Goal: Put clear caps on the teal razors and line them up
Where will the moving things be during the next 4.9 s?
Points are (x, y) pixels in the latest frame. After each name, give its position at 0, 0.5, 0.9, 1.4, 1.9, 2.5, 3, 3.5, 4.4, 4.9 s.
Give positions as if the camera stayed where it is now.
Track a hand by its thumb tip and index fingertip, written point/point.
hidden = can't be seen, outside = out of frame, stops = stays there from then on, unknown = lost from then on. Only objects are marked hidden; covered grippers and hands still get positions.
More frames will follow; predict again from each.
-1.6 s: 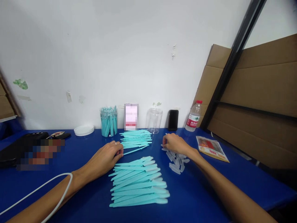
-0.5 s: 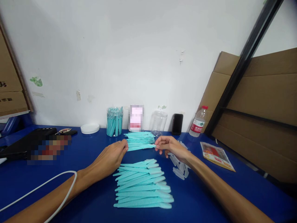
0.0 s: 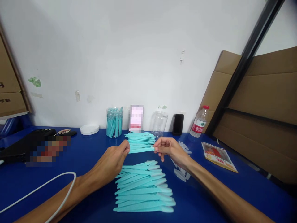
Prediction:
teal razor: (142, 150) (144, 156) (142, 167) (139, 177) (140, 177) hidden hidden hidden hidden hidden
clear razor cap: (154, 149) (156, 158) (158, 170) (155, 178) (157, 178) hidden hidden hidden hidden hidden
clear razor cap: hidden hidden hidden hidden hidden hidden hidden (166, 145) (167, 143) (163, 137)
left hand: (129, 149)/(126, 155) (132, 152)/(130, 158) (128, 143)/(127, 148) (127, 144)/(127, 149) (126, 143)/(125, 149) (122, 151)/(124, 151) (122, 147)/(121, 152) (120, 140)/(119, 145) (125, 148)/(124, 145) (123, 143)/(125, 146)
right hand: (154, 149)/(155, 148) (160, 163)/(157, 157) (160, 180)/(159, 172) (157, 188)/(155, 179) (162, 156)/(164, 154) (171, 156)/(169, 155) (168, 147)/(167, 150) (165, 140)/(164, 144) (168, 140)/(166, 141) (166, 137)/(162, 136)

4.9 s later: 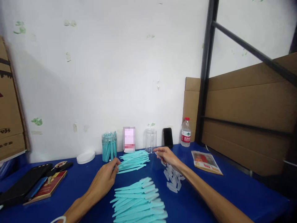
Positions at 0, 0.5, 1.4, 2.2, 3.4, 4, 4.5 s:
teal razor: (131, 169) (133, 165) (134, 166) (133, 166) (135, 166) (134, 172) (138, 192)
clear razor cap: (155, 152) (151, 156) (148, 157) (148, 157) (147, 163) (147, 170) (154, 191)
left hand: (119, 164)/(121, 167) (122, 167)/(125, 167) (122, 165)/(125, 164) (122, 165)/(124, 165) (126, 171)/(130, 170) (129, 169)/(130, 174) (128, 171)/(127, 178)
right hand: (157, 152)/(154, 151) (150, 153)/(153, 154) (151, 157)/(150, 156) (150, 157)/(150, 156) (147, 164)/(147, 163) (149, 170)/(149, 171) (155, 194)/(154, 193)

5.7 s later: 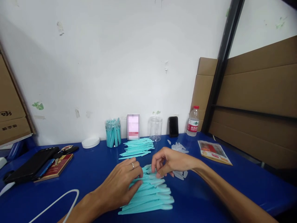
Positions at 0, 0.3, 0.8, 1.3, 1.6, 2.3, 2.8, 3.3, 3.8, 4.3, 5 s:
teal razor: (144, 178) (146, 182) (147, 186) hidden hidden hidden hidden hidden hidden hidden hidden
clear razor cap: (158, 177) (161, 184) (164, 189) hidden hidden hidden hidden hidden hidden hidden hidden
teal razor: (135, 155) (135, 155) (135, 155) (135, 155) (135, 155) (138, 156) (134, 157) (132, 157) (132, 162) (133, 163) (130, 161)
clear razor cap: hidden hidden hidden hidden hidden hidden (158, 146) (152, 151) (150, 156) (150, 161) (151, 159)
left hand: (140, 180)/(141, 183) (141, 182)/(142, 183) (141, 188)/(142, 187) (132, 162)/(134, 162) (126, 159)/(129, 158) (124, 155)/(124, 161) (125, 154)/(125, 160) (126, 155)/(125, 160) (130, 158)/(128, 164) (131, 158)/(130, 165) (132, 157)/(131, 158)
right hand: (158, 180)/(155, 175) (159, 190)/(161, 182) (161, 195)/(164, 185) (158, 148)/(163, 150) (163, 141)/(167, 144) (168, 150)/(168, 150) (159, 150)/(158, 148) (152, 156)/(152, 153) (149, 160)/(148, 153) (149, 162)/(150, 162) (152, 161)/(149, 155)

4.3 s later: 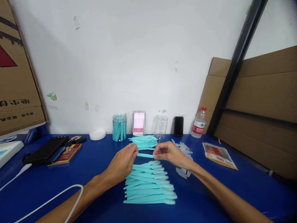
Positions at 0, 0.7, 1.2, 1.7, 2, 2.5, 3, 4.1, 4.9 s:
teal razor: (145, 155) (142, 153) (141, 152) (142, 151) (140, 158) (148, 181) (154, 182) hidden hidden
clear razor cap: (155, 157) (156, 155) (154, 154) (154, 153) (155, 163) (164, 186) (164, 187) hidden hidden
left hand: (137, 152)/(136, 158) (138, 151)/(137, 152) (136, 149)/(133, 149) (135, 149)/(132, 148) (129, 137)/(130, 143) (143, 164)/(142, 167) (148, 187)/(145, 187) (129, 151)/(133, 147) (132, 151)/(133, 155)
right hand: (154, 158)/(155, 158) (158, 157)/(155, 151) (155, 154)/(155, 154) (154, 154)/(152, 152) (156, 166)/(156, 164) (167, 189)/(166, 187) (170, 187)/(169, 188) (176, 137)/(179, 140) (174, 141)/(176, 142)

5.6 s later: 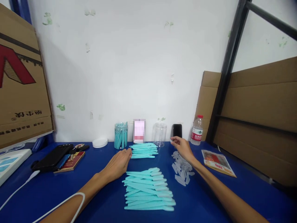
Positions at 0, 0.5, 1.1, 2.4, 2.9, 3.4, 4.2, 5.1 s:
teal razor: (142, 157) (140, 157) (141, 156) hidden hidden (156, 136) (150, 146) (145, 153)
clear razor cap: (171, 141) (159, 148) (158, 148) hidden hidden (165, 141) (163, 152) (158, 153)
right hand: (171, 142)/(170, 140) (161, 146)/(163, 147) (160, 148)/(162, 147) unknown

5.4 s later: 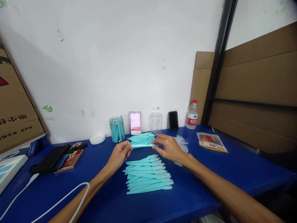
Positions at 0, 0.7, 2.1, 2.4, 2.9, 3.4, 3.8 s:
teal razor: (142, 146) (141, 146) (143, 182) stops
clear razor cap: (154, 145) (153, 146) (159, 186) (160, 186) (159, 183) stops
left hand: (133, 143)/(131, 151) (132, 142)/(130, 148) (122, 142)/(122, 150) stops
right hand: (153, 147)/(153, 146) (153, 147)/(153, 145) (164, 188)/(157, 185) (166, 190)/(158, 184) (166, 187)/(159, 187) (167, 185)/(160, 188) (164, 187)/(158, 187)

